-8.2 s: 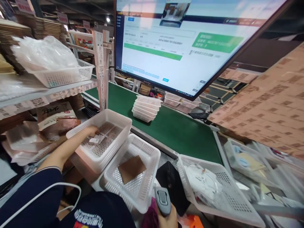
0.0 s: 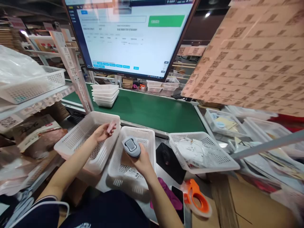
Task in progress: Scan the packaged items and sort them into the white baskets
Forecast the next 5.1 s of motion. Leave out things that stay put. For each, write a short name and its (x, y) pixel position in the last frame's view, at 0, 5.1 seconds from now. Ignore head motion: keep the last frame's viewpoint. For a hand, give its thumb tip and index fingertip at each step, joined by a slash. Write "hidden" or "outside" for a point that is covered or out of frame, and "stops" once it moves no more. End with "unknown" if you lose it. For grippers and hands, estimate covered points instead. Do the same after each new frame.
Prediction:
gray handheld barcode scanner: (132, 148) (130, 164)
right hand: (130, 154)/(131, 148) (136, 176)/(132, 165)

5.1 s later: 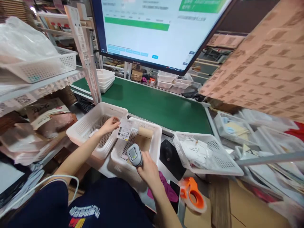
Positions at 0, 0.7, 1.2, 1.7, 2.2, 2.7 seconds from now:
gray handheld barcode scanner: (135, 155) (130, 151) (137, 151) (149, 166) (138, 154) (137, 153)
clear packet with printed barcode label: (124, 130) (130, 154) stops
small transparent packet: hidden (110, 122) (126, 132) hidden hidden hidden
slim clear packet with white label: hidden hidden hidden hidden (114, 115) (132, 124)
left hand: (118, 122)/(117, 121) (108, 126)/(111, 118) (126, 135)/(131, 127) (115, 121)/(113, 122) (115, 115)/(114, 116) (132, 134)/(133, 124)
right hand: (140, 166)/(137, 156) (134, 161)/(131, 153) (140, 161)/(138, 152) (147, 172)/(148, 169) (139, 162)/(139, 158) (140, 164)/(139, 155)

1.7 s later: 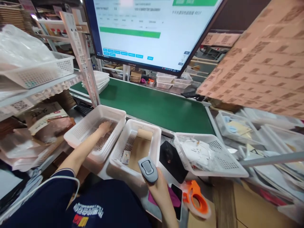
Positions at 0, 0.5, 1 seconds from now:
gray handheld barcode scanner: (148, 170) (136, 157) (134, 157)
slim clear packet with white label: hidden (112, 118) (129, 127)
left hand: (113, 124)/(111, 124) (113, 118)/(112, 118) (129, 137)/(131, 126)
right hand: (146, 176)/(147, 173) (137, 166)/(137, 161) (139, 168)/(137, 159)

